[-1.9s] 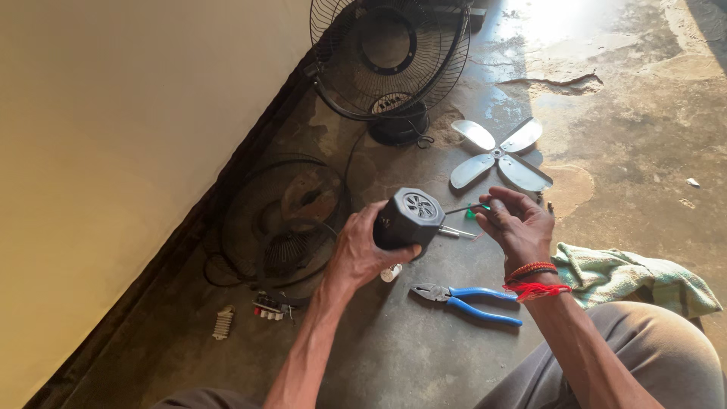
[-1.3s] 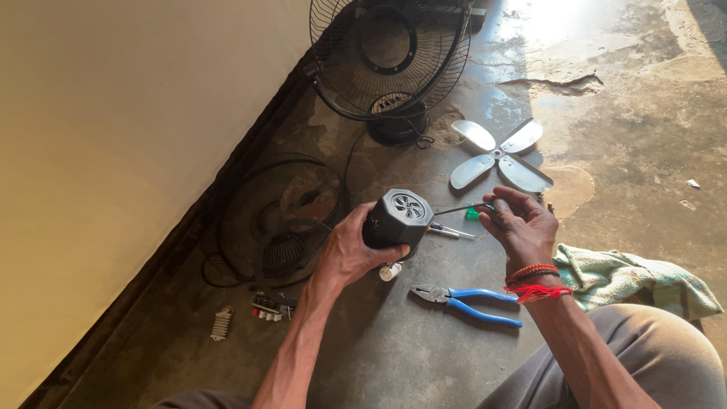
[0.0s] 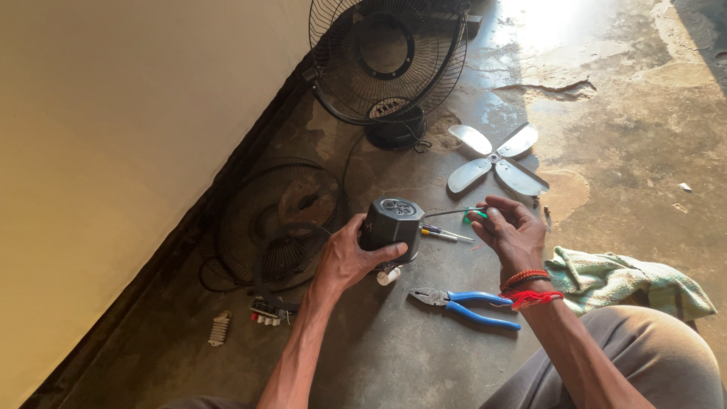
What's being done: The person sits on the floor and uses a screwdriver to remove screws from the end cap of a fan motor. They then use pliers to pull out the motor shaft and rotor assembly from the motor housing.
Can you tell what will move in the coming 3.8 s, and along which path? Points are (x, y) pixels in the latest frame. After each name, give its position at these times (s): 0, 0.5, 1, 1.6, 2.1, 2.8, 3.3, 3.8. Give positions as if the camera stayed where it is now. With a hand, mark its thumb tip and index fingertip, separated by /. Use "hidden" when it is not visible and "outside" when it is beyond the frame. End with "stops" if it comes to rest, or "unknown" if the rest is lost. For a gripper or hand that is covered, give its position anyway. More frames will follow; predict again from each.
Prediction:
black fan motor cover: (392, 227) (391, 228) (391, 227) (391, 227) (392, 227) (387, 211) (390, 212) (383, 206)
fan motor with capacitor: (387, 268) (387, 268) (387, 268) (387, 268) (387, 268) (386, 260) (389, 261) (385, 252)
thin black wire: (448, 211) (443, 209) (442, 208) (441, 206) (440, 205) (441, 196) stops
left hand: (403, 251)/(373, 220) (402, 251)/(374, 226) (401, 249)/(373, 227) (401, 248)/(373, 225) (401, 244)/(373, 227) (403, 226)/(365, 206) (407, 228)/(368, 209) (400, 211)/(360, 215)
right hand: (490, 209)/(487, 200) (486, 212)/(484, 202) (485, 213)/(483, 202) (485, 213)/(483, 202) (482, 213)/(482, 201) (395, 282)/(404, 264) (392, 295)/(404, 259) (392, 290)/(400, 272)

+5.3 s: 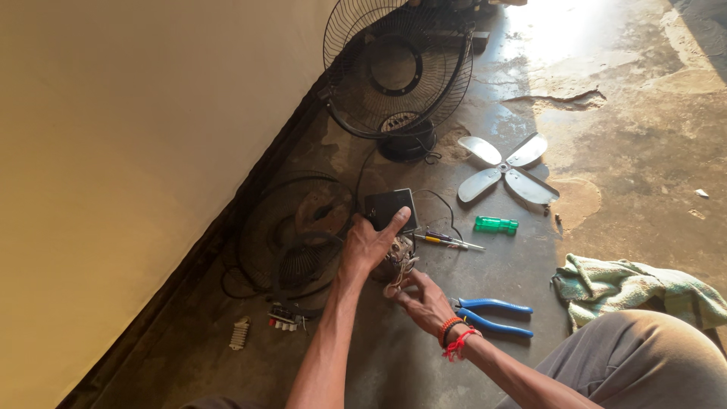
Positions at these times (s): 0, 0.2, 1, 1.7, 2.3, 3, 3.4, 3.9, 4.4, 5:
black fan motor cover: (390, 210) (388, 211) (384, 214) (390, 215) (390, 211) (392, 216) (395, 217) (400, 222) (400, 222) (400, 233)
left hand: (406, 215)/(366, 223) (404, 214)/(367, 221) (404, 217)/(360, 228) (411, 220)/(364, 223) (408, 214)/(361, 219) (412, 227)/(370, 219) (413, 228)/(370, 221) (418, 245)/(380, 220) (416, 242)/(379, 220) (407, 264)/(381, 221)
right hand: (392, 292)/(396, 283) (392, 285)/(396, 277) (408, 262)/(418, 267) (405, 260)/(414, 242) (406, 255)/(423, 244) (410, 258)/(425, 238) (420, 256)/(434, 242) (416, 257)/(429, 243) (424, 255)/(420, 248) (430, 255)/(424, 244)

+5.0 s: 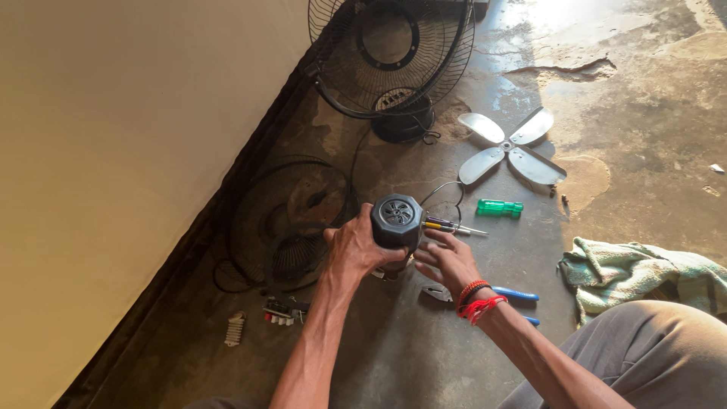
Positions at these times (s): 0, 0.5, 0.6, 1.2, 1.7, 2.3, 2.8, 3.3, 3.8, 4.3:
black fan motor cover: (396, 222) (401, 222) (401, 223) (401, 236) (397, 251) (384, 268) (381, 274) (378, 277) stops
fan motor with capacitor: (394, 262) (395, 264) (395, 265) (397, 263) (390, 259) (381, 271) (380, 275) (375, 278) stops
left hand: (404, 255)/(376, 210) (405, 256)/(376, 205) (404, 257)/(375, 207) (406, 269)/(382, 219) (386, 247)/(368, 233) (377, 266)/(361, 242) (375, 277)/(366, 247) (372, 285)/(361, 251) (377, 307)/(362, 252) (389, 308)/(365, 252)
right hand: (428, 244)/(422, 232) (422, 243)/(417, 230) (424, 243)/(416, 231) (422, 225)/(408, 232) (412, 239)/(401, 244) (397, 257)/(400, 247) (392, 274)/(392, 248) (389, 281)/(388, 249) (386, 293)/(385, 253) (386, 300)/(386, 248)

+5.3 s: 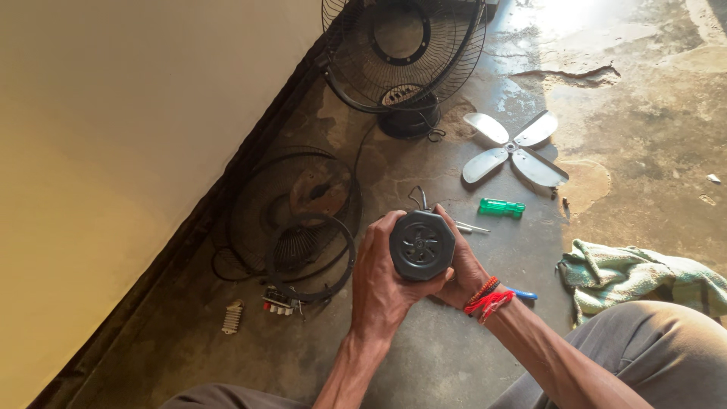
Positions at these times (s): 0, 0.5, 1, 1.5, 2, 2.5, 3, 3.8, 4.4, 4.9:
black fan motor cover: (421, 245) (429, 245) (428, 242) (417, 243) (424, 235) (426, 236) (431, 240) (433, 231) stops
fan motor with capacitor: (424, 248) (432, 246) (432, 243) (426, 237) (432, 231) (433, 232) (436, 235) (440, 230) stops
left hand: (453, 275)/(404, 213) (458, 278)/(415, 210) (455, 276)/(413, 212) (453, 271)/(400, 213) (459, 262)/(406, 203) (459, 268)/(415, 201) (459, 270)/(417, 205) (462, 263)/(421, 198) (460, 265)/(422, 202) (467, 267)/(426, 204)
right hand: (441, 208)/(411, 231) (453, 201)/(414, 230) (447, 202)/(419, 230) (457, 201)/(415, 228) (459, 194)/(421, 218) (456, 191)/(420, 221) (458, 195)/(423, 222) (463, 191)/(425, 215) (463, 194)/(425, 221) (464, 191)/(428, 221)

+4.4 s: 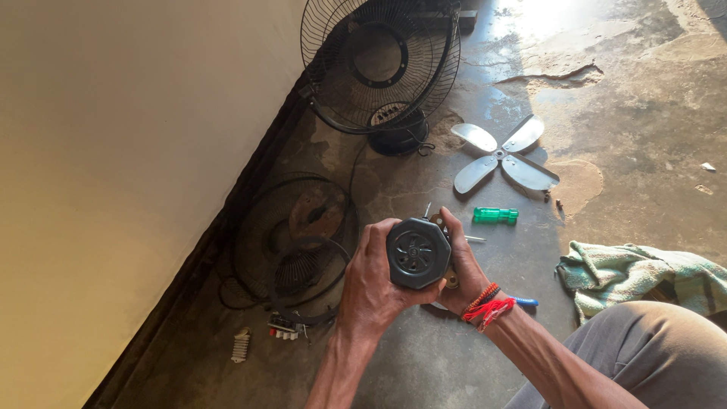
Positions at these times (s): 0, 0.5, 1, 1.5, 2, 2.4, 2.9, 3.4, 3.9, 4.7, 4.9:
black fan motor cover: (418, 253) (421, 256) (426, 258) (422, 256) (419, 253) (419, 253) (401, 226) (345, 241) (364, 267) (353, 273) (353, 273)
fan motor with capacitor: (426, 251) (427, 252) (429, 253) (425, 251) (425, 251) (425, 251) (415, 227) (357, 250) (372, 272) stops
green screwdriver handle: (495, 215) (495, 215) (495, 215) (495, 215) (495, 215) (495, 215) (495, 215) (495, 215) (495, 215) (450, 229) (447, 228)
left hand: (447, 286)/(402, 225) (453, 288)/(406, 228) (455, 287)/(406, 228) (455, 282)/(396, 226) (457, 280)/(397, 225) (456, 281)/(397, 225) (437, 262)/(385, 200) (378, 256)/(329, 229) (396, 282)/(346, 260) (382, 283)/(336, 267) (381, 283)/(335, 267)
right hand: (448, 211)/(412, 241) (448, 209)/(415, 241) (448, 208)/(414, 238) (449, 208)/(411, 235) (448, 208)/(412, 237) (448, 207)/(415, 236) (449, 193)/(399, 216) (453, 227)/(454, 214) (466, 242)/(468, 236) (476, 237)/(450, 214) (472, 237)/(454, 213)

